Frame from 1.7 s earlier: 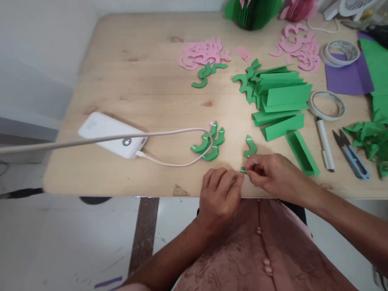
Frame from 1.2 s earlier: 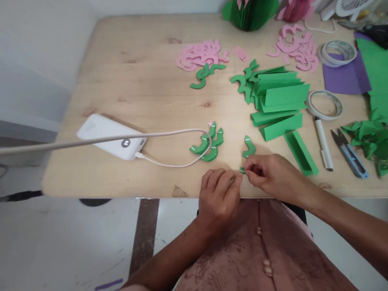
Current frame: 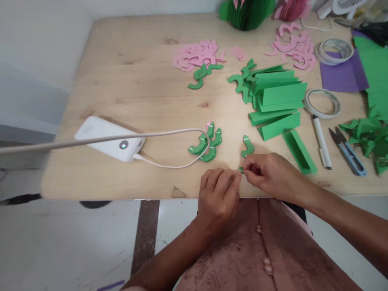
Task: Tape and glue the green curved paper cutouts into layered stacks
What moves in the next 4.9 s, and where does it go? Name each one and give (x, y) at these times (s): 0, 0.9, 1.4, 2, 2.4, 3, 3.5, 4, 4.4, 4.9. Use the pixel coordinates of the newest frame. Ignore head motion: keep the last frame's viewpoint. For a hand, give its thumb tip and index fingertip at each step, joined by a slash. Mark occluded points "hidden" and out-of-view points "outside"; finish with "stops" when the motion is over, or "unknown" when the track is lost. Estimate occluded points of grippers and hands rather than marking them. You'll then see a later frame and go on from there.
left hand: (233, 186)/(242, 176) (236, 185)/(241, 173) (236, 185)/(241, 173) (236, 185)/(241, 173) (235, 186)/(241, 174) (234, 186)/(241, 173) (236, 185)/(240, 170) (238, 186)/(244, 172) (239, 181)/(242, 169) (252, 173)/(255, 165)
right hand: (248, 171)/(249, 179) (247, 170)/(247, 178) (247, 169)/(253, 181) (248, 169)/(252, 184) (247, 171)/(252, 182) (263, 171)/(252, 168) (257, 179)/(249, 169) (257, 179)/(248, 170) (263, 178)/(251, 166) (268, 174)/(260, 162)

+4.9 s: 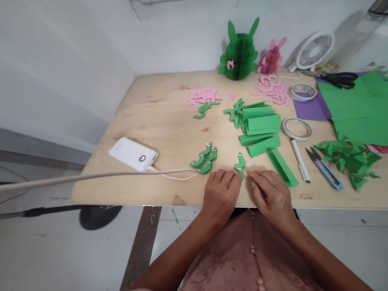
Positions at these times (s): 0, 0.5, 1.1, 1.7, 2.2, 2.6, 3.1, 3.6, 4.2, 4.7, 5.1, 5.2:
green wavy paper cutout stack with tape strips: (239, 167) (241, 169) (238, 170) (239, 173) (240, 175) (242, 174) (243, 173) stops
left hand: (240, 183)/(242, 177) (230, 178)/(235, 170) (229, 178)/(228, 166) (229, 180)/(229, 168) (229, 180)/(231, 169) (229, 180)/(232, 168) (231, 180)/(232, 169) (233, 179)/(233, 167) stops
right hand: (254, 185)/(246, 174) (254, 187)/(245, 175) (247, 191)/(239, 182) (245, 185)/(241, 177) (244, 186)/(241, 176) (245, 186)/(241, 177) (244, 186)/(240, 179) stops

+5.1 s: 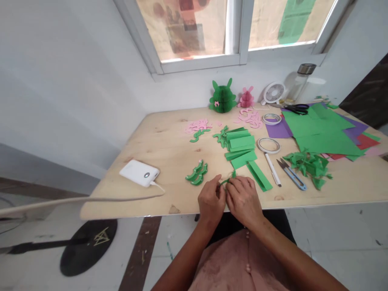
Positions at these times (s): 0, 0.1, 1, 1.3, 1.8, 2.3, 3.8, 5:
left hand: (219, 186)/(220, 176) (219, 186)/(220, 176) (220, 185)/(221, 177) (222, 187)/(223, 178) (223, 180)/(226, 171) (225, 179)/(230, 168) unknown

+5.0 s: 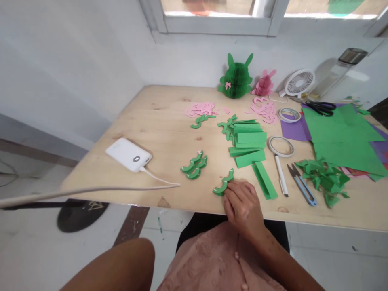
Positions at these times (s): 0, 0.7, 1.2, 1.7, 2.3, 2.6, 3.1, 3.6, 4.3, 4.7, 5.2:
right hand: (227, 196)/(221, 194) (226, 198)/(220, 197) (226, 198)/(219, 196) (226, 198)/(219, 196) (235, 190)/(229, 184) (236, 189)/(231, 177) (236, 190)/(231, 177) (247, 195)/(240, 182) (297, 191)/(293, 181) (299, 192)/(295, 181) (234, 190)/(228, 182)

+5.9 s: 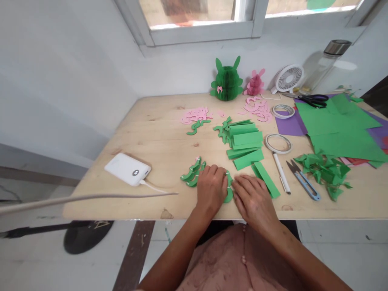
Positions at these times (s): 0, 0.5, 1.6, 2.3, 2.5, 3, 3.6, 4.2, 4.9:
left hand: (224, 177)/(226, 176) (225, 174)/(226, 175) (223, 173)/(225, 174) (223, 175)/(223, 177) (224, 174)/(224, 176) (224, 173)/(224, 176) (223, 175)/(223, 177) (224, 189)/(230, 184) (224, 189)/(230, 184)

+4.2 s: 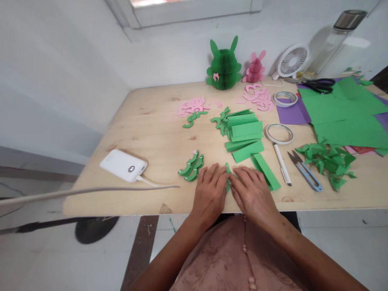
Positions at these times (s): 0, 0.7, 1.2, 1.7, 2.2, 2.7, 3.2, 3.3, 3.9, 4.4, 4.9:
left hand: (223, 183)/(229, 177) (223, 182)/(229, 177) (224, 182)/(229, 177) (222, 181)/(229, 175) (221, 181)/(229, 175) (221, 181)/(230, 173) (218, 180)/(225, 170) (218, 179)/(225, 170) (220, 179)/(227, 169) (222, 180)/(226, 169) (229, 184)/(225, 172)
right hand: (233, 186)/(228, 177) (233, 186)/(228, 177) (234, 186)/(228, 177) (233, 186)/(228, 177) (233, 186)/(229, 176) (233, 186)/(228, 177) (234, 187)/(228, 178) (233, 187)/(228, 178) (233, 188)/(228, 177) (237, 186)/(230, 175) (232, 170)/(229, 160)

